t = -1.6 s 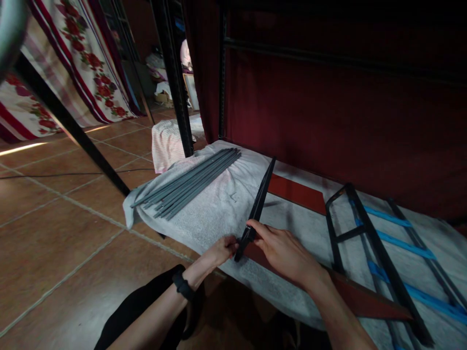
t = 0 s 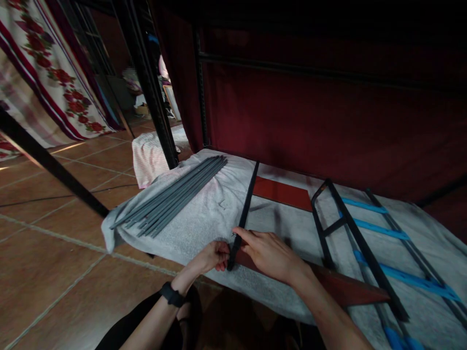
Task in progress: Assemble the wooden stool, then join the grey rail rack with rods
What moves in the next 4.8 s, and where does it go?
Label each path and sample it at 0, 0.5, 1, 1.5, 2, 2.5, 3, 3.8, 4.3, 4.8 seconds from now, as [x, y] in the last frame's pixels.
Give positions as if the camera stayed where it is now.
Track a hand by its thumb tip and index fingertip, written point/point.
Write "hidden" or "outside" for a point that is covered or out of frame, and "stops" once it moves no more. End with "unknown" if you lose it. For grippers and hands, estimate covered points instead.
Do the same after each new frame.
red-brown wooden board: [310, 277] [309, 277] [307, 278] [290, 269] [298, 272] [298, 272] [281, 262] [276, 260] [287, 264] [296, 270]
black metal stool side frame: [245, 213] [245, 214] [245, 213] [241, 203] [244, 200] [249, 197] stops
black metal stool side frame: [339, 227] [339, 227] [339, 227] [339, 227] [339, 227] [339, 227] [342, 229] [348, 230] [352, 226] [351, 225]
left hand: [231, 259]/[228, 259] [227, 263]/[226, 262] [232, 234]/[230, 241] [232, 236]/[226, 240] unknown
right hand: [245, 248]/[231, 233] [244, 248]/[231, 233] [242, 251]/[231, 232] [241, 247]/[246, 248] [288, 251]/[280, 237] [425, 307]/[396, 295] [407, 292]/[390, 293] [400, 286]/[392, 298] [418, 293]/[389, 289] [409, 250]/[396, 250]

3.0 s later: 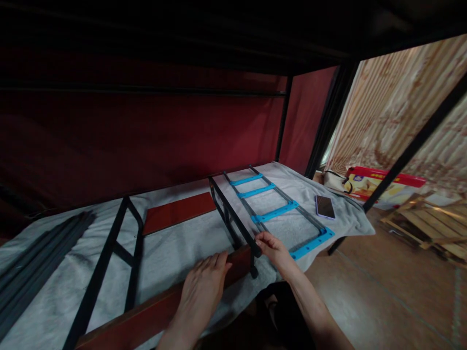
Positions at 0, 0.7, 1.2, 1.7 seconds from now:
red-brown wooden board: [179, 301] [174, 303] [179, 301] [192, 296]
left hand: [225, 263]/[229, 260] [226, 265]/[228, 262] [223, 269]/[223, 247] [47, 280]/[55, 277]
right hand: [256, 241]/[257, 246] [254, 239]/[258, 249] [262, 235]/[256, 243] [246, 211]/[249, 212]

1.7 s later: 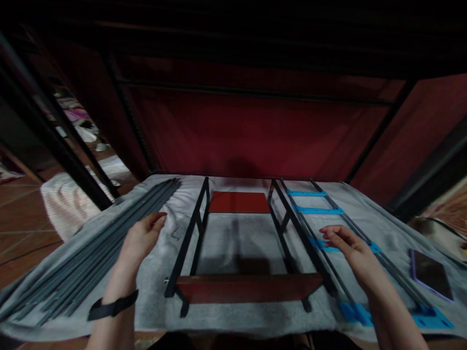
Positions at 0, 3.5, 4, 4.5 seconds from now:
left hand: [163, 218]/[165, 217] [259, 187]/[257, 186] [258, 190]/[255, 188] [263, 196]/[259, 197]

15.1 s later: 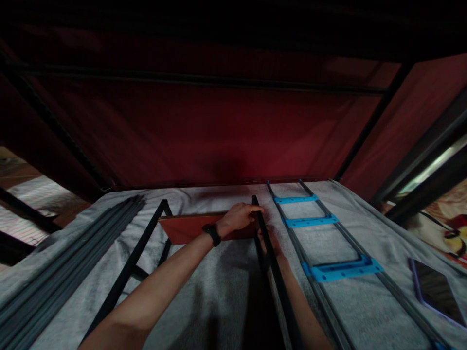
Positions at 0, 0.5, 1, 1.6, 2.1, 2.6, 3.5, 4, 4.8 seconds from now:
red-brown wooden board: [208, 227] [207, 228] [209, 231] [213, 235] [213, 235] [213, 235] [213, 235] [214, 227] [213, 228]
small metal screw: hidden hidden hidden hidden hidden hidden [282, 236] [273, 224] [264, 212]
left hand: [252, 220]/[264, 213] [252, 221]/[262, 205] [241, 225]/[246, 202] [138, 232]/[147, 223] [126, 291]/[127, 294] unknown

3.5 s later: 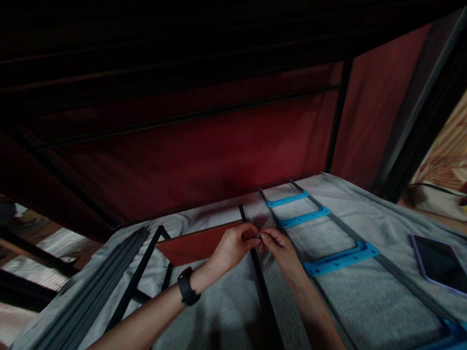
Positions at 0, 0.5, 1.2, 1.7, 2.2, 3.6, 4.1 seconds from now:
black metal stool side frame: [259, 277] [259, 277] [256, 259] stops
small metal screw: [259, 237] [254, 228] [249, 219] stops
left hand: [254, 235]/[256, 235] [242, 226]/[244, 221] [241, 225]/[244, 222] [239, 225]/[245, 220] [239, 224]/[244, 220] [240, 226]/[243, 213] [239, 226]/[243, 213]

